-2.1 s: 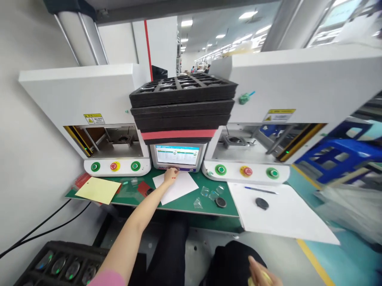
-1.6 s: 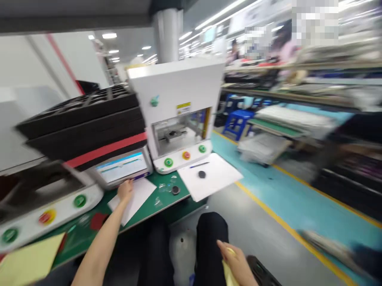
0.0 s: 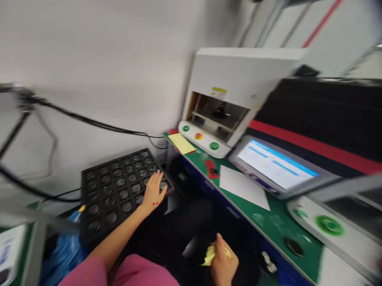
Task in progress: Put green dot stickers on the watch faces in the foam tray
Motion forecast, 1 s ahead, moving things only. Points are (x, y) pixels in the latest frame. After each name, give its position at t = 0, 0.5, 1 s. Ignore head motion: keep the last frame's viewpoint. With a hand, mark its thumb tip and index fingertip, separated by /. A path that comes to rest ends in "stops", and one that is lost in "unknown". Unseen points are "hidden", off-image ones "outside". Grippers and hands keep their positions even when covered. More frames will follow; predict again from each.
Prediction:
crumpled yellow backing paper: (210, 255) (200, 270) (195, 236)
left hand: (165, 187)/(162, 175) (134, 177)/(124, 170) (137, 170)/(129, 164)
right hand: (215, 235)/(211, 246) (202, 245)/(202, 254) (204, 217)/(203, 235)

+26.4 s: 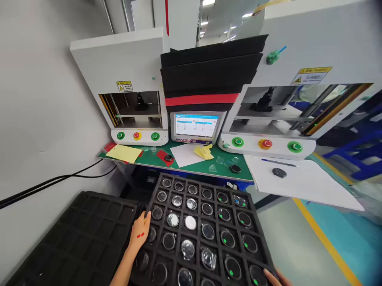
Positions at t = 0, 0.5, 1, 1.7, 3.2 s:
black foam tray of watch faces: (197, 237) (202, 239) (212, 223) stops
sheet of green dot stickers: hidden hidden (240, 270) (230, 246) (209, 212)
left hand: (148, 212)/(149, 213) (155, 207)/(152, 201) unknown

